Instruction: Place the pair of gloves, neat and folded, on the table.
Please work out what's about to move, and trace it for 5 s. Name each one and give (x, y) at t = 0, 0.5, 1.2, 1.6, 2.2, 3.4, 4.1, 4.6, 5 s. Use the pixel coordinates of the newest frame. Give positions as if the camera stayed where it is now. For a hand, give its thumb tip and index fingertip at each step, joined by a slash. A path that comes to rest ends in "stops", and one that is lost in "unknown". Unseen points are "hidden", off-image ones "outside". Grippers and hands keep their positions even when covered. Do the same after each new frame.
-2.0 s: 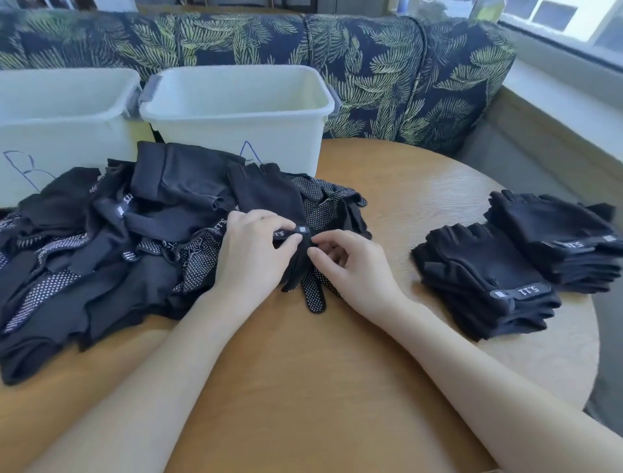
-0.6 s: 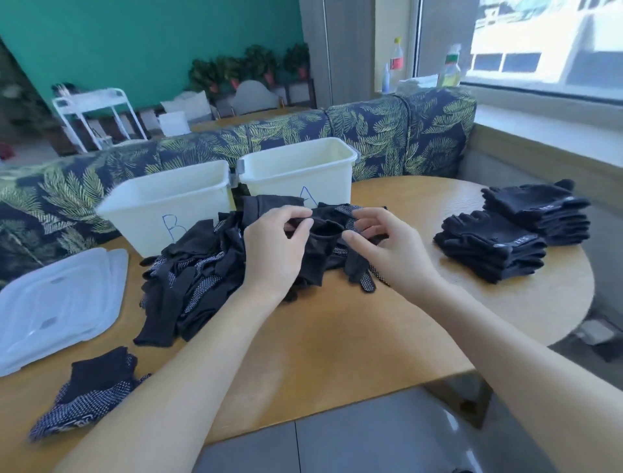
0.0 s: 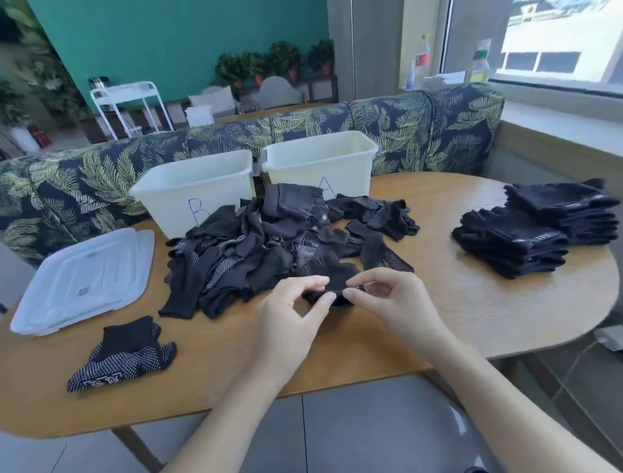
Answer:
black fingerless glove: (333, 281) (337, 289) (338, 302) (320, 315) (321, 308) (337, 321) (326, 315) (327, 328) (327, 328)
left hand: (331, 297)/(329, 282) (345, 321)/(341, 318) (333, 305)/(331, 296) (319, 294)/(308, 265) (300, 288)/(304, 272) (325, 309)/(328, 302) (301, 296)/(302, 293) (247, 277)/(253, 270) (246, 273)/(247, 263)
right hand: (346, 295)/(350, 291) (362, 291)/(364, 281) (354, 282)/(357, 270) (340, 298)/(329, 265) (345, 287)/(348, 274) (342, 311)/(348, 294) (345, 295)/(342, 290) (297, 227)/(296, 224) (288, 211)/(291, 210)

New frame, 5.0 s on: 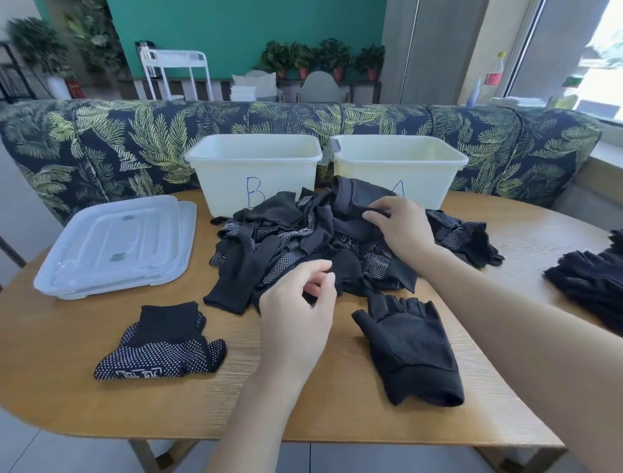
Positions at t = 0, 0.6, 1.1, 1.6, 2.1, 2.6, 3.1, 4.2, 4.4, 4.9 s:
black fingerless glove: (411, 348) (411, 348) (411, 348) (411, 348) (411, 348) (411, 348) (411, 348) (411, 348) (428, 395) (436, 429)
black fingerless glove: (357, 200) (401, 182) (448, 266) (431, 315) (433, 301) (449, 304) (443, 302) (427, 332) (427, 332) (442, 359)
left hand: (327, 277)/(332, 265) (363, 268)/(364, 250) (468, 276)/(449, 237) (424, 302)/(432, 284) (403, 281)/(412, 277) (425, 293)/(407, 259) (426, 316)/(407, 269) (410, 338)/(412, 304) (408, 360)/(421, 353) (438, 449)/(423, 396)
right hand: (365, 212)/(367, 211) (426, 159)/(421, 163) (451, 257)/(457, 249) (463, 297)/(469, 275) (477, 325)/(478, 287) (456, 325)/(469, 291) (459, 333)/(466, 274) (445, 355)/(437, 336) (445, 415)/(429, 376) (451, 452)/(437, 402)

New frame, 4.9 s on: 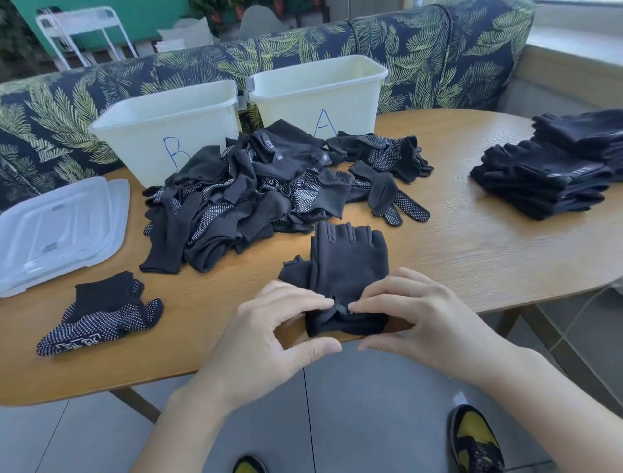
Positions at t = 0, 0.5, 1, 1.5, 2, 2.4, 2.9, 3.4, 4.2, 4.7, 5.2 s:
black fingerless glove: (346, 327) (348, 306) (336, 307) (344, 283) (378, 302) (394, 305) (496, 246) outside hidden hidden hidden
black fingerless glove: (348, 268) (348, 265) (349, 262) (335, 243) (371, 250) (384, 252) (472, 193) (614, 117) (605, 125) (581, 119) (581, 119)
left hand: (338, 341)/(332, 303) (321, 288)/(330, 271) (342, 274)/(339, 253) (335, 267)/(317, 224) (364, 278)/(351, 222) (370, 280)/(362, 229) (454, 212)/(454, 165) (595, 135)/(590, 100) (603, 120)/(574, 122) (583, 106)/(573, 105) (352, 218)/(356, 206)
right hand: (358, 342)/(350, 306) (359, 316)/(358, 297) (351, 317)/(351, 298) (378, 258)/(371, 229) (375, 270)/(385, 218) (389, 276)/(399, 221) (476, 222)/(491, 160) outside outside/(617, 110) outside (400, 196)/(394, 201)

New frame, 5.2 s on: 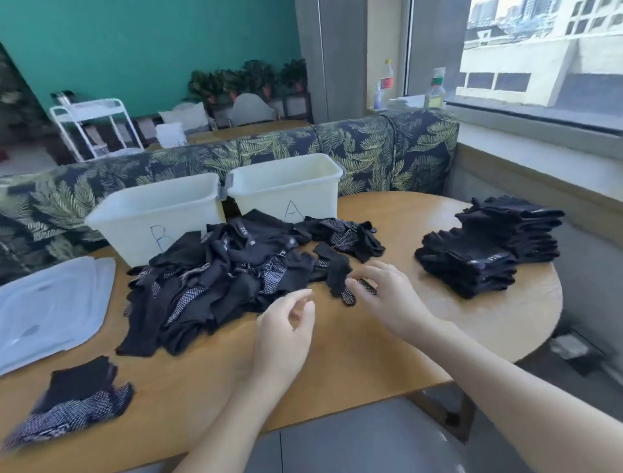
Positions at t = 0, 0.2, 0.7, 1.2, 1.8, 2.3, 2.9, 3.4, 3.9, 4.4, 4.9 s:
black glove with white grip dots: (285, 272) (285, 272) (287, 273) (292, 291) (301, 304) (300, 329) (289, 325) (308, 333) (321, 318) (306, 340) (311, 339)
left hand: (310, 303)/(313, 291) (266, 321)/(267, 310) (260, 322)/(261, 311) (269, 327)/(266, 308) (289, 324)/(291, 306) (283, 338)/(287, 314) (278, 324)/(262, 290) (269, 317)/(263, 284) (299, 319)/(305, 294) (288, 332)/(285, 301) (288, 344)/(290, 302)
right hand: (351, 281)/(348, 284) (315, 290)/(312, 287) (298, 276)/(303, 269) (299, 307)/(316, 281) (312, 332)/(319, 306) (313, 335)/(314, 326) (290, 345)/(288, 337) (311, 320)/(302, 325) (331, 300)/(318, 306) (310, 317)/(318, 309) (313, 326)/(314, 289)

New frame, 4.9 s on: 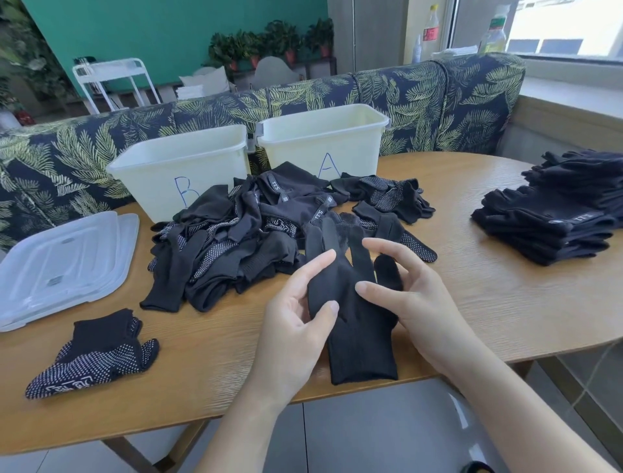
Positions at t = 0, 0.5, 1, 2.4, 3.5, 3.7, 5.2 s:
black glove with white grip dots: (355, 302) (343, 327) (341, 330) (356, 334) stops
black glove with white grip dots: (392, 228) (392, 228) (392, 228) (389, 234) (422, 267) (424, 271) (347, 276)
left hand: (330, 306)/(333, 257) (326, 315)/(320, 286) (324, 320)/(318, 299) (354, 268)/(351, 251) (363, 281)/(362, 270) (363, 281)/(362, 270) (329, 246)/(348, 223)
right hand: (360, 287)/(363, 243) (360, 302)/(355, 282) (367, 291)/(367, 277) (383, 255)/(393, 230) (407, 242)/(431, 234) (421, 245)/(428, 237) (363, 240)/(360, 207)

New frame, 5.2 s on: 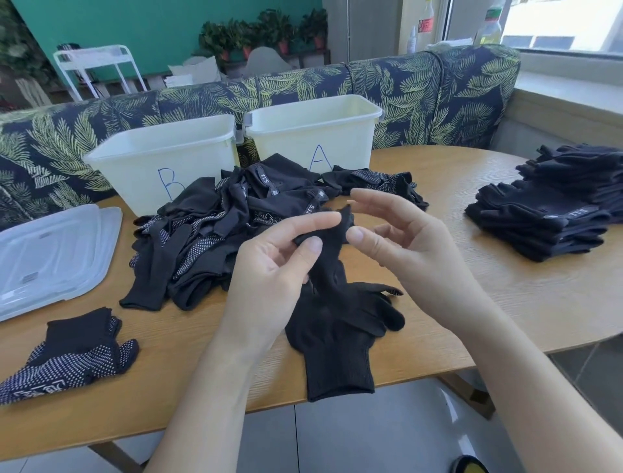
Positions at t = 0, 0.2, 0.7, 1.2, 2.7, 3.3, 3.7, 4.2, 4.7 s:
black glove with white grip dots: (336, 273) (338, 271) (360, 197) (336, 238) (334, 279) (330, 319) stops
left hand: (317, 241)/(337, 218) (326, 244)/(340, 215) (347, 214)/(338, 174) (286, 197)/(336, 210) (318, 297)/(309, 245) (319, 338)/(307, 276) (325, 346)/(306, 287) (292, 284)/(295, 274) (299, 299)/(294, 281)
right hand: (353, 235)/(351, 201) (358, 237)/(351, 220) (378, 203)/(372, 192) (360, 243)/(352, 240) (345, 305)/(353, 254) (345, 360)/(350, 289) (344, 373)/(350, 287) (347, 337)/(358, 288) (347, 344)/(359, 286)

